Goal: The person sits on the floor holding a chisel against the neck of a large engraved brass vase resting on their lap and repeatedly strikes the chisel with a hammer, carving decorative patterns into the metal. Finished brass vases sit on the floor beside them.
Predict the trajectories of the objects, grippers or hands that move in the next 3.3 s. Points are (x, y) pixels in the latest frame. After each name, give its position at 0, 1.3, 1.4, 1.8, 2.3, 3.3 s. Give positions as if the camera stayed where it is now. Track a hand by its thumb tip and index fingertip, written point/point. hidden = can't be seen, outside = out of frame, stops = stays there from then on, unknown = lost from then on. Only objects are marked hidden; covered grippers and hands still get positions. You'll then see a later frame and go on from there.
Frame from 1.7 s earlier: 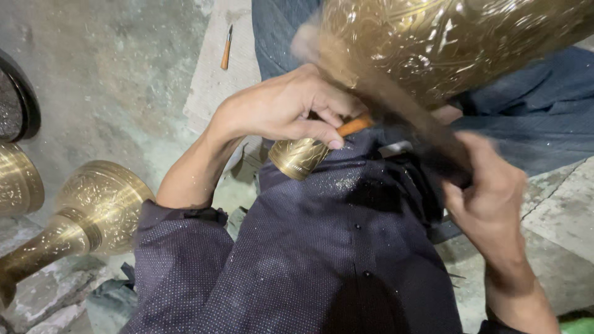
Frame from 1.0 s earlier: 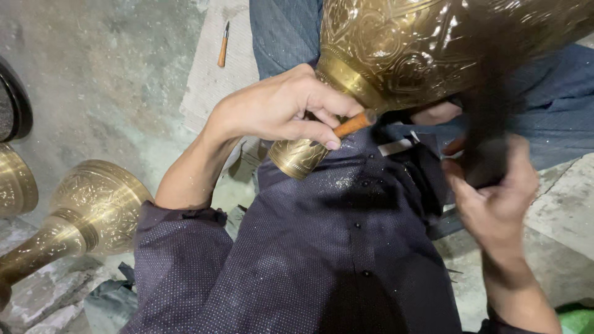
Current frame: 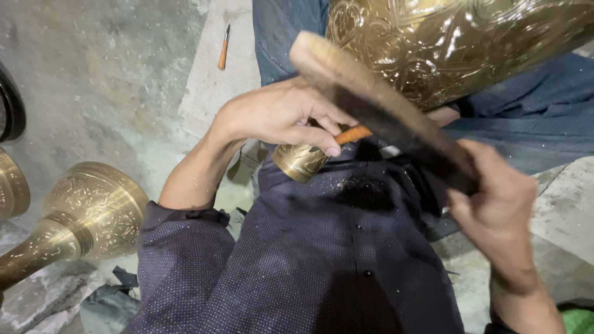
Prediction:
orange-handled chisel: (345, 137) (356, 134) (353, 134) (357, 134) (354, 135) (346, 134)
flat wooden hammer stick: (388, 113) (537, 95) (401, 114) (563, 114) (485, 128) (395, 120)
left hand: (339, 154)/(370, 126) (342, 156)/(373, 132) (347, 156)/(380, 130) (343, 153)/(374, 131) (341, 151)/(371, 130) (333, 148)/(336, 143)
right hand: (445, 175)/(454, 149) (455, 175)/(478, 149) (463, 179)/(476, 150) (464, 170)/(484, 153) (464, 180)/(477, 153) (476, 183)/(482, 151)

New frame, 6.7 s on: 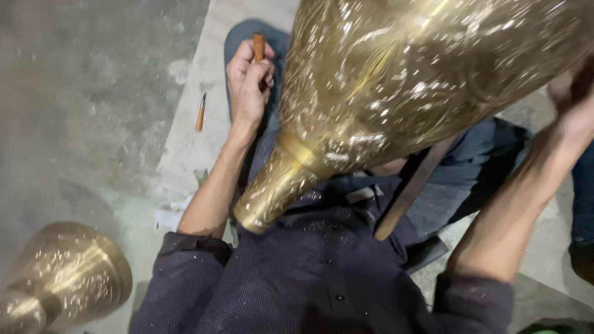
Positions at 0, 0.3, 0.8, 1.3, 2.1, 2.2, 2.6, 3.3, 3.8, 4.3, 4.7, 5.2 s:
large engraved brass vase: (408, 79) (355, 140) stops
orange-handled chisel: (259, 56) (254, 108) (277, 139) (311, 161) (319, 177) (322, 182) (329, 184) (327, 185) (328, 187) (330, 189) (330, 197) (328, 199)
flat wooden hammer stick: (415, 187) (415, 187) (436, 195) (431, 191) (437, 193) (394, 178) (384, 177) (449, 201) (450, 200) (449, 197) (384, 175) (389, 189)
left hand: (263, 53)/(270, 50) (257, 108)/(262, 99) (284, 156)/(291, 130) (313, 174)/(326, 135) (318, 189)/(336, 161) (318, 193)/(337, 168) (321, 200)/(338, 176) (319, 199)/(347, 172) (319, 201)/(346, 178) (320, 205)/(340, 187) (317, 208)/(333, 194) (317, 215)/(318, 192)
right hand: (574, 18)/outside (436, 166)/(456, 159) (424, 200)/(437, 187) (382, 224)/(395, 216) (406, 213)/(420, 212) (407, 213)/(421, 211) (399, 221)/(417, 208) (394, 220)/(411, 212) (392, 218)/(412, 209) (390, 216)/(403, 215) (386, 226)/(397, 217) (386, 226)/(391, 226)

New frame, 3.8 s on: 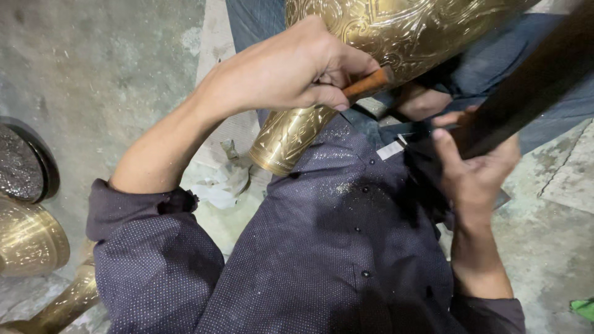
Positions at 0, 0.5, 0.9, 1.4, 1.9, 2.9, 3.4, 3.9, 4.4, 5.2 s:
orange-handled chisel: (357, 88) (360, 91) (361, 98) (359, 97) (356, 99) (344, 108) (339, 114) (337, 117) (315, 114) (309, 118)
flat wooden hammer stick: (524, 88) (522, 88) (428, 86) (437, 97) (519, 125) (537, 156) (494, 123) (453, 114) (494, 185) (490, 204)
left hand: (348, 110)/(379, 71) (351, 114)/(373, 87) (346, 116)/(364, 92) (347, 120)/(345, 92) (344, 125)/(359, 91) (334, 125)/(333, 107) (319, 127)/(353, 115) (311, 129)/(361, 109) (293, 134)/(339, 112) (284, 137)/(330, 126)
right hand: (443, 132)/(469, 116) (441, 133)/(458, 127) (437, 151)/(450, 134) (437, 145)/(444, 142) (436, 153)/(456, 141) (427, 157)/(440, 154) (430, 167)/(445, 165) (424, 172)/(434, 166) (423, 177)/(442, 174) (418, 176)/(437, 171)

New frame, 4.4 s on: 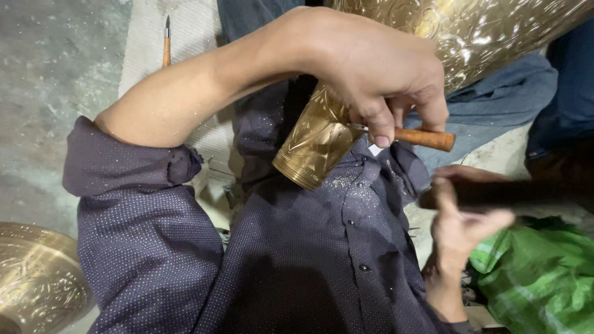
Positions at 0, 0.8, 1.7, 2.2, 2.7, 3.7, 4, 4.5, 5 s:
orange-handled chisel: (408, 136) (402, 139) (393, 139) (368, 27) (368, 79) (381, 95) (377, 93) (374, 92) (372, 90)
flat wooden hammer stick: (515, 193) (519, 209) (456, 158) (523, 181) (515, 142) (508, 75) (560, 59) (510, 56) (492, 59)
left hand: (385, 154)/(431, 136) (372, 155)/(421, 148) (359, 147)/(396, 139) (365, 62)/outside (373, 103)/(388, 49) (380, 115)/(393, 82) (377, 115)/(391, 76) (376, 114)/(385, 79) (375, 113)/(384, 77)
right hand: (447, 182)/(469, 181) (445, 181)/(470, 180) (449, 185)/(458, 184) (462, 167)/(493, 171) (462, 147)/(482, 152) (498, 120)/(520, 91) (499, 120)/(523, 89) (490, 111)/(507, 80) (493, 107)/(503, 70)

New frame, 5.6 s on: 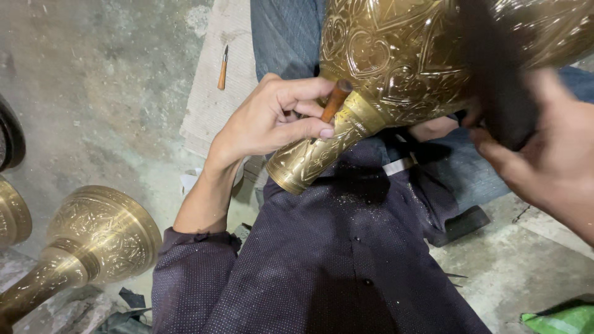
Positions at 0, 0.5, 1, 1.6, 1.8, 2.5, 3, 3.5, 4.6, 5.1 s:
orange-handled chisel: (329, 110) (325, 113) (323, 112) (323, 113) (323, 114) (324, 121) (324, 123) (324, 120) (324, 126) (322, 127)
flat wooden hammer stick: (497, 72) (509, 61) (508, 59) (409, 70) (496, 54) (389, 83) (375, 87) (466, 71) (500, 67) (400, 73)
left hand: (332, 130)/(343, 98) (329, 131)/(339, 100) (327, 131)/(334, 105) (327, 132)/(334, 110) (327, 132)/(331, 109) (326, 137)/(314, 131) (325, 138)/(329, 114) (325, 140)/(328, 113) (326, 142)/(335, 112) (324, 144)/(331, 118)
right hand: (484, 132)/(488, 95) (478, 129)/(484, 82) (471, 120)/(480, 76) (474, 116)/(479, 78) (460, 109)/(473, 64) (479, 119)/(475, 93) (473, 133)/(466, 91) (416, 113)/(414, 80) (445, 122)/(458, 89) (452, 131)/(446, 94)

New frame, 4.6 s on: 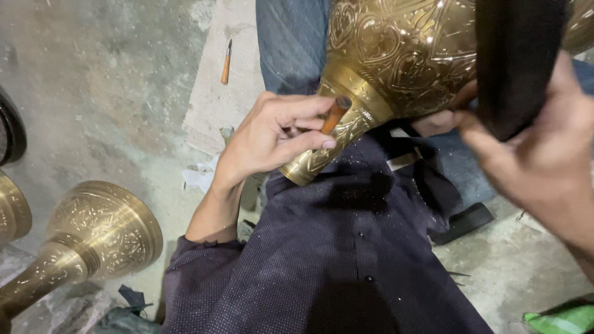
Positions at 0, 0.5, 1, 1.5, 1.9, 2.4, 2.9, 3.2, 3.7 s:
orange-handled chisel: (331, 122) (328, 123) (328, 127) (323, 128) (315, 134) (310, 135) (309, 134) (309, 137) (311, 142)
flat wooden hammer stick: (518, 63) (410, 69) (375, 94) (387, 87) (355, 96) (354, 110) (442, 103) (358, 100) (346, 121)
left hand: (333, 138)/(342, 108) (330, 140)/(338, 114) (331, 143)/(340, 115) (326, 146)/(331, 123) (319, 150)/(324, 122) (313, 148)/(313, 122) (311, 153)/(314, 129) (311, 153)/(311, 134) (311, 155)/(311, 136)
right hand: (457, 120)/(472, 85) (462, 129)/(458, 91) (468, 129)/(456, 99) (464, 146)/(449, 106) (438, 136)/(430, 104) (442, 142)/(434, 103) (441, 146)/(435, 120) (428, 121)/(447, 86) (434, 147)/(435, 111)

